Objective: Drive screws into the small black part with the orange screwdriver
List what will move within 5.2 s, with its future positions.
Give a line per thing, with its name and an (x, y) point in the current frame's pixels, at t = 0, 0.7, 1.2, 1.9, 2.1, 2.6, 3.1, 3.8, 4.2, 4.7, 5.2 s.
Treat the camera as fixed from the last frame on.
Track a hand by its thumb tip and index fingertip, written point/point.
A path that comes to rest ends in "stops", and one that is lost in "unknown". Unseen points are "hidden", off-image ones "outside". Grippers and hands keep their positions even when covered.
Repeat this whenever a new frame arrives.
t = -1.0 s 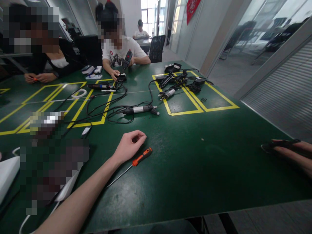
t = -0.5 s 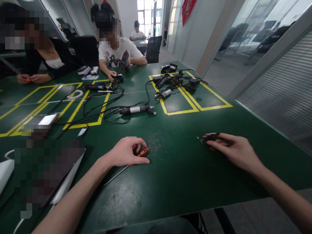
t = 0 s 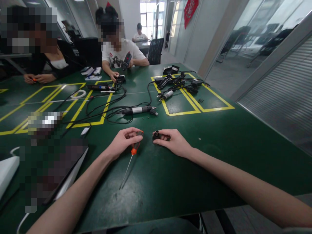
orange and black screwdriver: (134, 151) (139, 148) (144, 145) (162, 108) (166, 104) (159, 111) (162, 114) (162, 114) (163, 114) (166, 116) (169, 116)
left hand: (145, 138)/(142, 135) (145, 134)/(142, 132) (146, 130)/(142, 127) (149, 100)/(152, 98) (151, 137)/(156, 124) (155, 145)/(157, 138) (155, 145)/(157, 138) (155, 147)/(156, 138) (153, 146)/(154, 139) (152, 146)/(152, 139) (155, 146)/(152, 139)
right hand: (152, 142)/(151, 139) (151, 143)/(151, 140) (162, 135)/(162, 127) (160, 118)/(156, 98) (164, 115)/(159, 86) (158, 120)/(153, 97) (160, 122)/(152, 94) (157, 118)/(150, 101) (161, 118)/(149, 96) (159, 118)/(153, 107) (163, 116)/(156, 108)

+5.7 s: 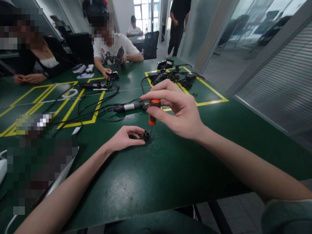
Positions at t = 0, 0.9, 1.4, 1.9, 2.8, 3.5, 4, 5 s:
left hand: (146, 144)/(147, 134) (145, 145)/(147, 134) (147, 145)/(147, 136) (149, 146)/(150, 137) (146, 148)/(147, 136) (148, 146)/(148, 138) (148, 147)/(148, 134) (147, 148)/(150, 140)
right hand: (149, 108)/(138, 102) (152, 108)/(135, 101) (148, 110)/(138, 102) (152, 110)/(137, 103) (153, 111)/(135, 104) (147, 115)/(135, 107) (147, 113)/(136, 106) (156, 109)/(139, 104)

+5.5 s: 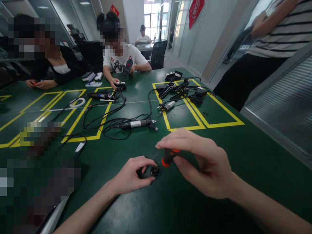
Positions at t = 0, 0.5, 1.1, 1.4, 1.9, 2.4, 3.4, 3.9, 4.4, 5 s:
orange and black screwdriver: (168, 157) (169, 162) (173, 157) (174, 158) (176, 159) (176, 155) (168, 155) (167, 150) (172, 155) (173, 154)
right hand: (173, 157)/(156, 150) (169, 157)/(154, 149) (164, 159)/(161, 154) (164, 164)/(166, 156) (160, 165)/(170, 165) (156, 165)/(167, 167) (160, 170)/(156, 166) (162, 167)/(156, 164) (162, 171)/(158, 171) (162, 168)/(157, 169)

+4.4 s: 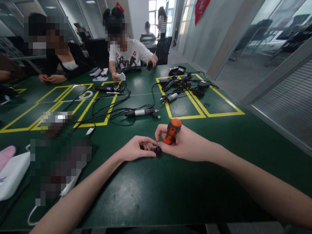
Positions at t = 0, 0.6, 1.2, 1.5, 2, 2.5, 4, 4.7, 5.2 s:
orange and black screwdriver: (172, 133) (172, 132) (171, 132) (176, 133) (173, 128) (174, 130) (168, 125) (170, 126) (177, 132)
right hand: (162, 147)/(159, 145) (163, 145)/(158, 145) (165, 147)/(158, 144) (161, 145)/(160, 142) (162, 141)/(159, 138) stops

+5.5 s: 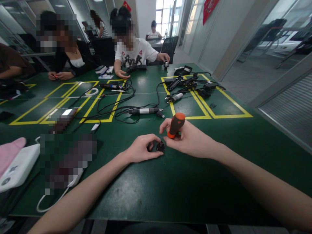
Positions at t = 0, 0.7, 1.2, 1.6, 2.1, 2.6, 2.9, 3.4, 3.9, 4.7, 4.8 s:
orange and black screwdriver: (175, 127) (183, 132) (179, 128) (175, 127) (180, 131) (173, 126) (175, 127) (174, 128) (174, 126) stops

